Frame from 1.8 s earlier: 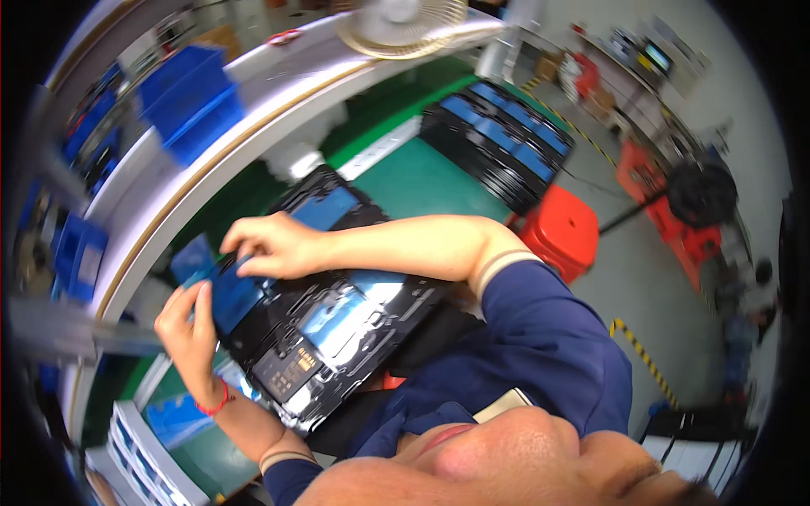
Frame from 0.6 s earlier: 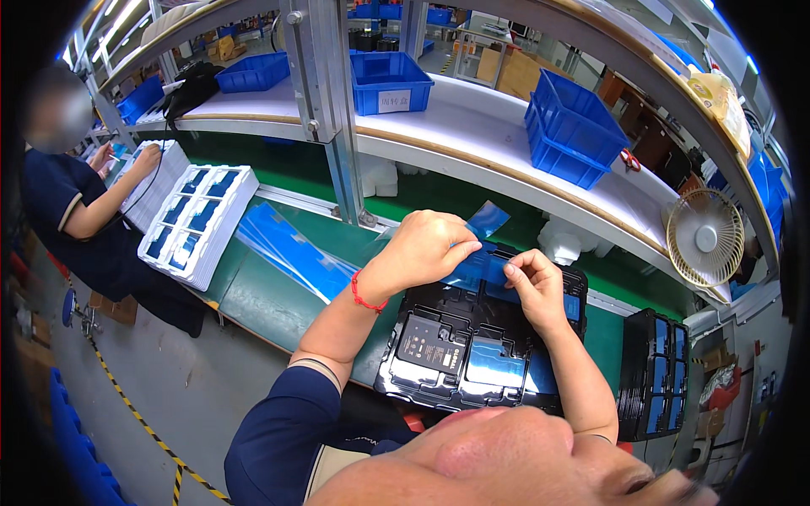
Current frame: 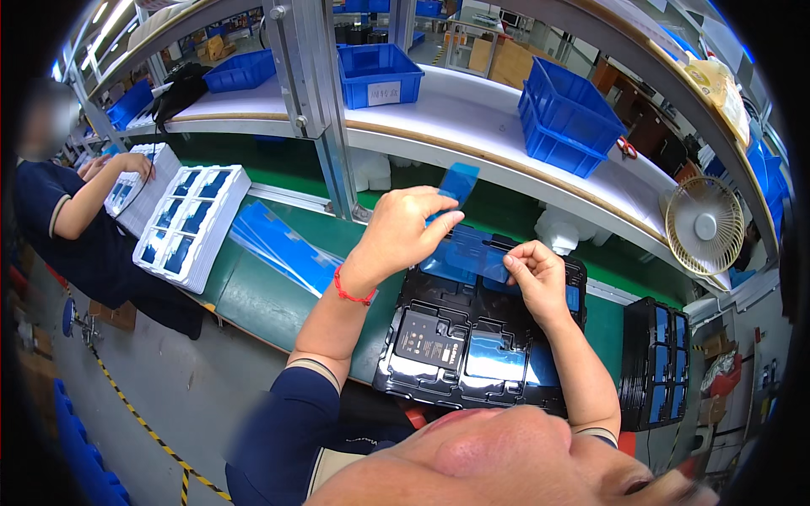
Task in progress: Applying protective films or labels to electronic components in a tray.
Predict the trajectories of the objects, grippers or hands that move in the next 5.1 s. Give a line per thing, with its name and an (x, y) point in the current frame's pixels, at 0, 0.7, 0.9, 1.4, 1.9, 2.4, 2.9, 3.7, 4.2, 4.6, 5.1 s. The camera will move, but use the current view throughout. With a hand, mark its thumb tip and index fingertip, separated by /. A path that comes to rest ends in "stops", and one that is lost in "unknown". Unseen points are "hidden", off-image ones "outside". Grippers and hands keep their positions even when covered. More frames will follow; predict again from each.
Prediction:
black plastic tray of components: (481, 324) (481, 324) (481, 324) (481, 324) (481, 324) (481, 324) (481, 324) (481, 324) (481, 324) (482, 330) (501, 325)
blue protective film: (468, 259) (465, 262) (489, 247) (428, 345) (427, 340) (425, 340) (427, 340) (425, 342) (430, 342) (423, 341) (443, 345)
blue protective film: (458, 183) (443, 181) (417, 197) hidden hidden hidden hidden hidden (414, 186) (481, 212) (474, 204)
clear backing strip: (449, 202) (440, 195) (413, 210) hidden hidden hidden hidden hidden (410, 196) (472, 220) (465, 212)
left hand: (457, 217)/(452, 204) (430, 196)/(442, 158) (412, 176)/(424, 134) (396, 174)/(404, 121) (396, 176)/(405, 123) (396, 177)/(403, 123) (401, 174)/(409, 119) (401, 183)/(414, 130) (409, 182)/(421, 138) (453, 221)/(485, 190) (448, 213)/(477, 180)
right hand: (505, 259)/(508, 259) (504, 263)/(507, 265) (526, 254)/(526, 255) (469, 339)/(476, 343) (467, 341)/(474, 346) (467, 340)/(472, 346) (467, 343)/(474, 347) (460, 347)/(464, 349) (570, 331)/(588, 319) (567, 339)/(576, 337) (588, 322)/(584, 308)

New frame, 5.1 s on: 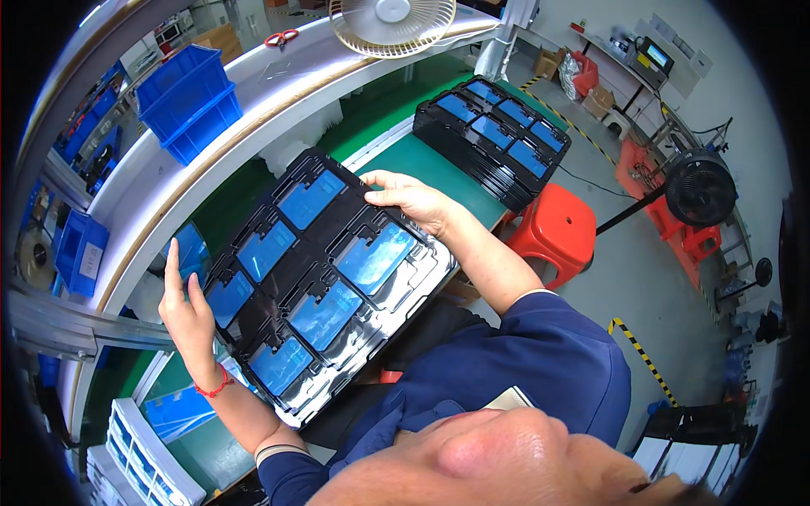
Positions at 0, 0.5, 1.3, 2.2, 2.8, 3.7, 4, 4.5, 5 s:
black plastic tray of components: (316, 281) (339, 237) (512, 125) (502, 124) stops
blue protective film: (281, 363) (287, 322) (470, 106) (456, 106) stops
blue protective film: (190, 250) (164, 268) (192, 249) (189, 253) (191, 257) (212, 282) (214, 278) (210, 228) (206, 211)
clear backing strip: (192, 263) (176, 274) (196, 263) (188, 269) (210, 258) (199, 346) (199, 344) (191, 254) (216, 312)
left hand: (188, 278)/(170, 240) (176, 289)/(152, 253) (193, 282)/(176, 243) (186, 283)/(168, 246) (210, 268)/(165, 238) (227, 271)/(185, 231) (229, 268)/(192, 231) (178, 276)/(162, 255) (166, 272)/(198, 255)
right hand: (366, 196)/(355, 189) (429, 166)/(412, 142) (559, 152)/(566, 155) (522, 166)/(531, 148) (428, 139)/(430, 106) (244, 265)/(224, 249) (243, 265)/(221, 255) (242, 207)/(240, 212) (244, 192)/(227, 188)

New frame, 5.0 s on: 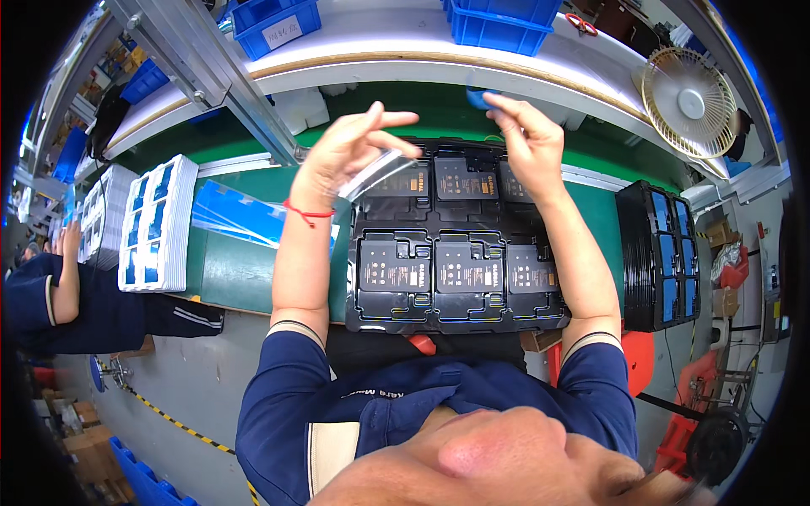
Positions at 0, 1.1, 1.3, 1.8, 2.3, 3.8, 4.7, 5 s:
blue protective film: (480, 99) (529, 177) (527, 182) stops
clear backing strip: (377, 173) (410, 208) (406, 207) (396, 208) (394, 207) (385, 222) (553, 349) (548, 321)
left hand: (369, 102)/(405, 117) (436, 170)/(445, 157) (434, 169)/(444, 157) (432, 169)/(442, 158) (433, 167)/(441, 158) (454, 280)/(468, 228) (291, 193)/(269, 177) (299, 208)/(282, 188)
right hand: (497, 113)/(488, 96) (550, 175)/(562, 182) (549, 179)/(559, 185) (546, 182)/(554, 186) (545, 183)/(553, 187) (422, 299)/(432, 258) (558, 360)/(554, 359) (554, 337)/(554, 339)

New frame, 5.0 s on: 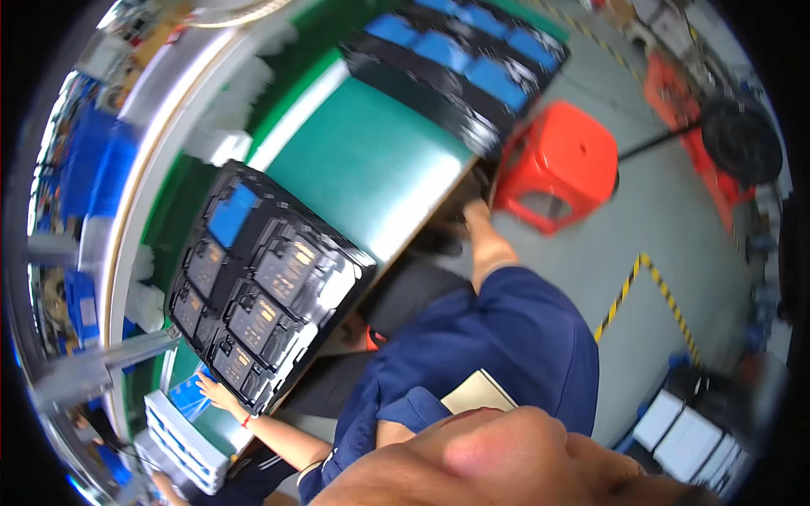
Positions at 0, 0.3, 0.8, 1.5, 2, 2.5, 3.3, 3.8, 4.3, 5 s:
clear backing strip with blue film: hidden hidden hidden (201, 390) (190, 395) (159, 337) (151, 286) (173, 322) (141, 327) (168, 317)
blue protective film: hidden hidden hidden hidden hidden hidden (149, 280) (165, 311) (134, 253) (163, 277)
left hand: (222, 355)/(204, 355) (210, 381)/(191, 377) (215, 386)/(199, 382) (226, 376)/(209, 377) (182, 410)/(172, 417) (168, 335)/(121, 322) (142, 316)/(130, 296) (160, 304)/(155, 275) (131, 320)/(123, 309) (159, 297)/(167, 297)
right hand: (491, 201)/(493, 201) (446, 213)/(465, 204) (430, 239)/(435, 221) (444, 232)/(446, 220) (424, 222)/(418, 199) (166, 346)/(138, 328) (147, 260)/(145, 252) (195, 324)/(183, 330) (137, 239)/(131, 223) (166, 262)/(171, 251)

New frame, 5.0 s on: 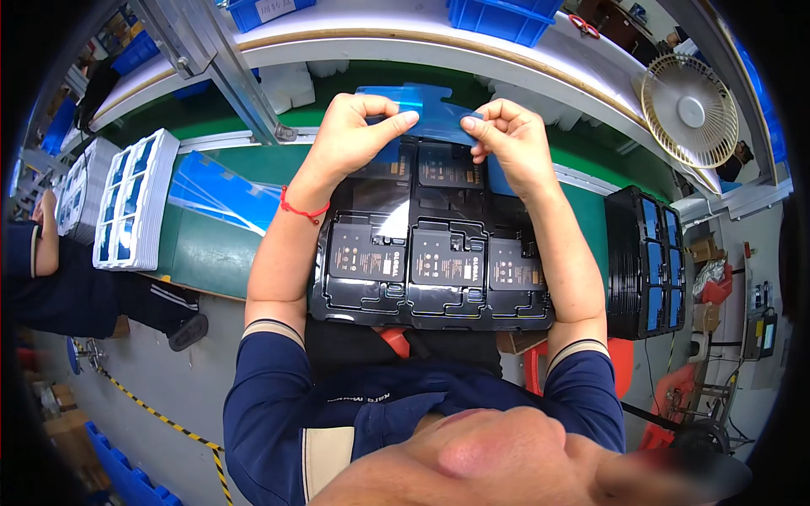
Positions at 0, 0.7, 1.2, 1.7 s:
clear backing strip with blue film: (380, 133) (317, 93) stops
blue protective film: (437, 116) (456, 163) stops
left hand: (411, 117)/(403, 124) (320, 71)/(316, 34) stops
right hand: (464, 120)/(472, 121) (479, 159)/(490, 163) unknown

